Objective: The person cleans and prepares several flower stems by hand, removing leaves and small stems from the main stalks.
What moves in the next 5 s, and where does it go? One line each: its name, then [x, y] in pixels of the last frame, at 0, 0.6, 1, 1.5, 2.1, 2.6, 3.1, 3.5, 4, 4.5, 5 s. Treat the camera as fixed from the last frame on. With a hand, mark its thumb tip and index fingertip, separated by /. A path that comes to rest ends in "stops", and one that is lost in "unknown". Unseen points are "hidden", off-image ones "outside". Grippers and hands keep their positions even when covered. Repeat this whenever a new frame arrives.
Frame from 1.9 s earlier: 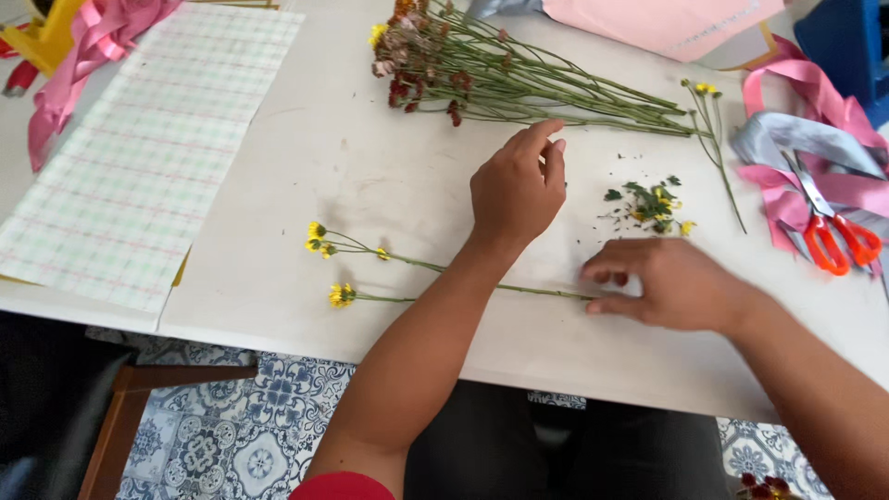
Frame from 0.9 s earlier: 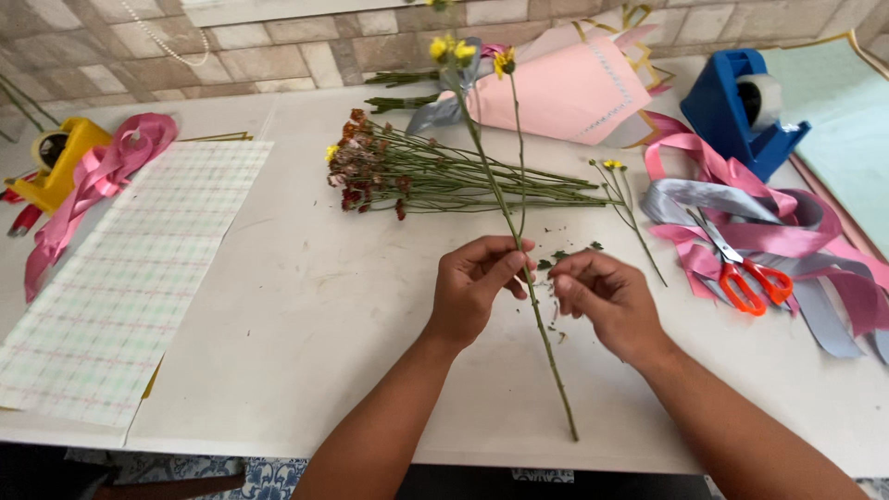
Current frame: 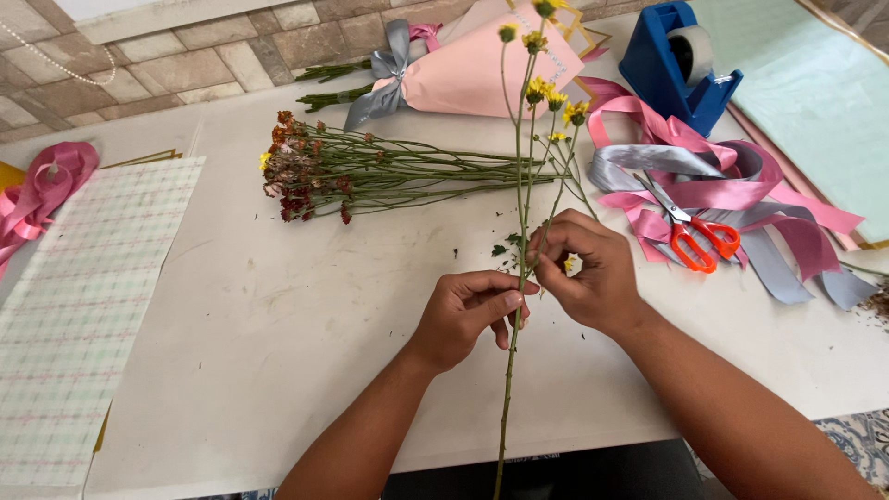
branched stem with yellow flowers: [524, 250] [497, 243] [529, 258] [534, 257] [537, 252] [539, 257] [546, 264] [552, 265] [540, 258] [503, 241] [513, 253]
left hand: [520, 296]/[534, 291] [500, 276]/[507, 268] [526, 297]/[530, 292] [526, 302]/[535, 298] [530, 300]/[539, 296] [528, 301]/[533, 293] [531, 305]/[536, 300] [536, 312]/[543, 309] [525, 298]/[523, 289] [500, 276]/[499, 270] [513, 283]/[504, 276]
right hand: [527, 250]/[531, 254] [544, 244]/[547, 253] [543, 234]/[544, 216] [544, 229]/[544, 229] [551, 233]/[547, 232] [592, 204]/[581, 201] [604, 190]/[602, 184] [606, 194]/[609, 198] [608, 196]/[602, 222] [560, 231]/[565, 245] [533, 240]/[538, 238]

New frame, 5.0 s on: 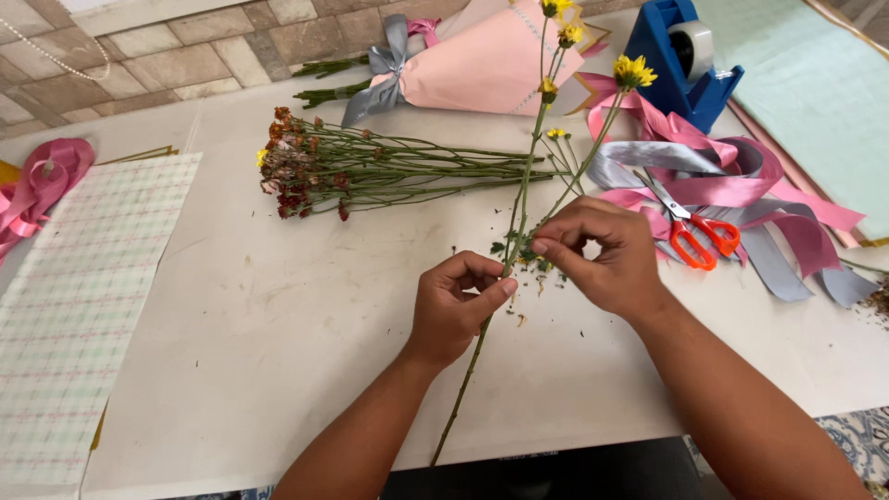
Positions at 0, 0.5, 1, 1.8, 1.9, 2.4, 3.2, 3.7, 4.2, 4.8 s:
branched stem with yellow flowers: [511, 250] [515, 247] [516, 258] [512, 253] [520, 257] [540, 266] [495, 336] stops
left hand: [511, 281]/[502, 274] [519, 289]/[508, 281] [530, 296]/[514, 290] [519, 289]/[507, 288] [522, 295]/[511, 293] [536, 309]/[527, 306] [487, 262]/[492, 260] [497, 268]/[491, 274] [496, 270]/[492, 277] [474, 255]/[487, 254]
right hand: [531, 237]/[536, 235] [527, 244]/[529, 249] [525, 248]/[528, 255] [567, 208]/[561, 192] [584, 194]/[576, 180] [609, 180]/[602, 172] [490, 290]/[484, 285] [506, 261]/[504, 250] [515, 253]/[511, 260] [547, 234]/[549, 244]

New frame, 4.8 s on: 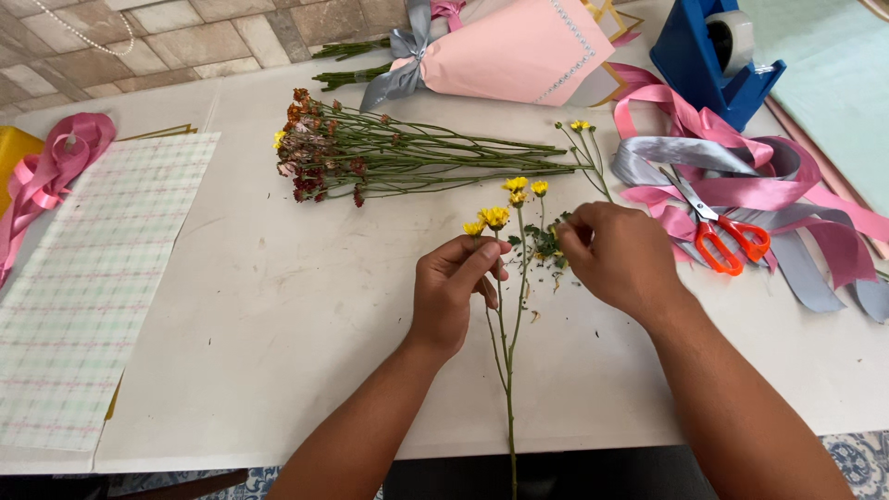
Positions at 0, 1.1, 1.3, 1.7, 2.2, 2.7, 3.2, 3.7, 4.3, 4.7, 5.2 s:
left hand: [494, 245]/[508, 246] [518, 264]/[509, 267] [519, 263]/[510, 268] [515, 265]/[508, 268] [515, 262]/[508, 266] [512, 260]/[506, 263] [517, 261]/[510, 267] [508, 257]/[507, 259] [502, 252]/[512, 251] [495, 249]/[515, 250] [424, 212]/[448, 195]
right hand: [570, 227]/[572, 238] [530, 248]/[540, 240] [525, 247]/[534, 234] [523, 238]/[514, 239] [542, 221]/[540, 227] [556, 212]/[560, 213] [531, 235]/[530, 236] [577, 196]/[581, 212] [530, 230]/[533, 226] [525, 242]/[537, 203] [515, 248]/[522, 219]

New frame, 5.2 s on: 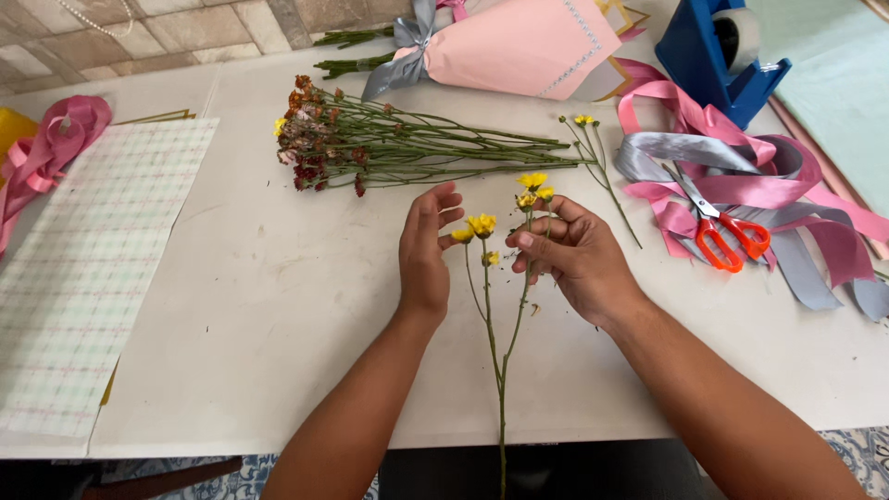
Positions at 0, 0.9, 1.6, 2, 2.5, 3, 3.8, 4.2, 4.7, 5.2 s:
branched stem with yellow flowers: [501, 333] [511, 331] [510, 327] [510, 326] [510, 322] [509, 323] [480, 320] [473, 324] stops
left hand: [427, 202]/[450, 187] [510, 258]/[521, 259] [510, 251]/[520, 249] [510, 245]/[517, 248] [507, 246]/[511, 247] [508, 246]/[511, 245] [503, 242]/[506, 242] [509, 248]/[507, 246] stops
right hand: [518, 241]/[525, 212] [536, 222]/[553, 215] [524, 238]/[527, 226] [522, 238]/[525, 231] [527, 234]/[535, 245] [536, 222]/[534, 232] [564, 205]/[566, 201] [523, 237]/[522, 228] [553, 218]/[556, 220] [528, 236]/[525, 232]

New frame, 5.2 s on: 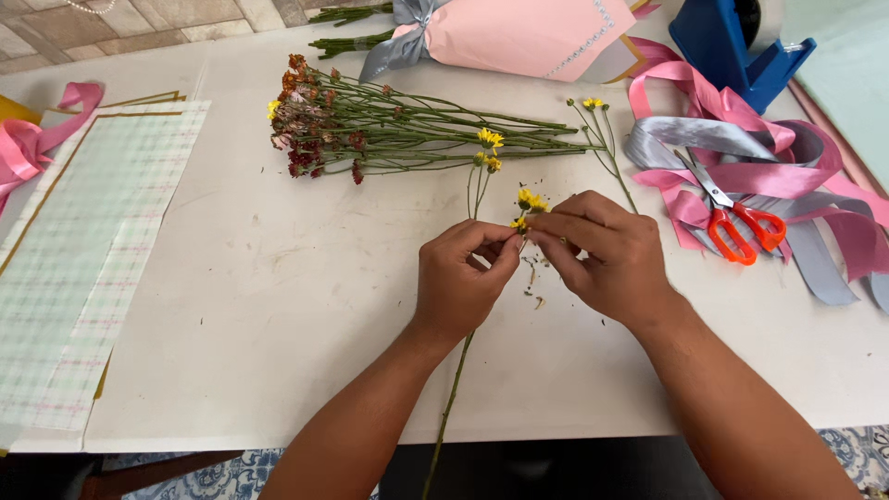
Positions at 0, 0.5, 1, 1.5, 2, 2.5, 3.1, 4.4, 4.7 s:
branched stem with yellow flowers: [475, 319] [474, 319] [481, 319] [485, 314] [517, 320] [509, 338] [498, 333] [498, 337] [493, 339]
left hand: [515, 240]/[514, 237] [511, 237]/[511, 233] [502, 232]/[513, 232] [502, 232]/[520, 237] [544, 265]/[551, 266] [510, 227]/[505, 215] [507, 233]/[495, 211] [507, 232]/[497, 212] [491, 223]/[482, 208]
right hand: [536, 227]/[533, 222] [564, 204]/[569, 210] [594, 183]/[595, 184] [588, 172]/[575, 170] [547, 197]/[547, 176] [541, 216]/[536, 180] [530, 227]/[541, 212] [524, 229]/[529, 228] [543, 218]/[548, 220]

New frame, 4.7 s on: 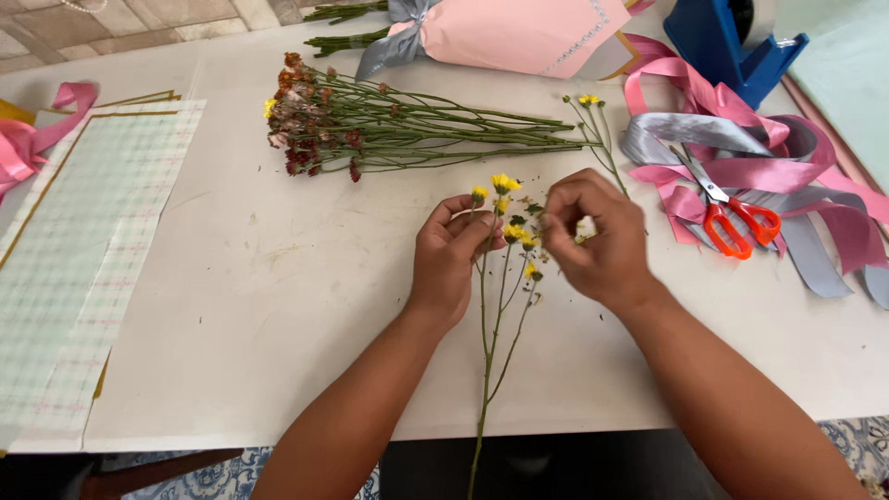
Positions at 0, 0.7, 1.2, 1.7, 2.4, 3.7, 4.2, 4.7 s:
branched stem with yellow flowers: [493, 333] [502, 335] [494, 331] [491, 331] [490, 331] [509, 346] stops
left hand: [491, 219]/[482, 204] [504, 225]/[495, 208] [504, 224]/[490, 207] [510, 226]/[492, 209] [511, 228]/[492, 213] [512, 235]/[501, 196] stops
right hand: [543, 212]/[548, 214] [531, 218]/[527, 216] [558, 206]/[551, 205] [525, 223]/[527, 218] [527, 219]/[530, 222] [538, 220]/[542, 210] [541, 217]/[542, 213] [563, 197]/[567, 197]

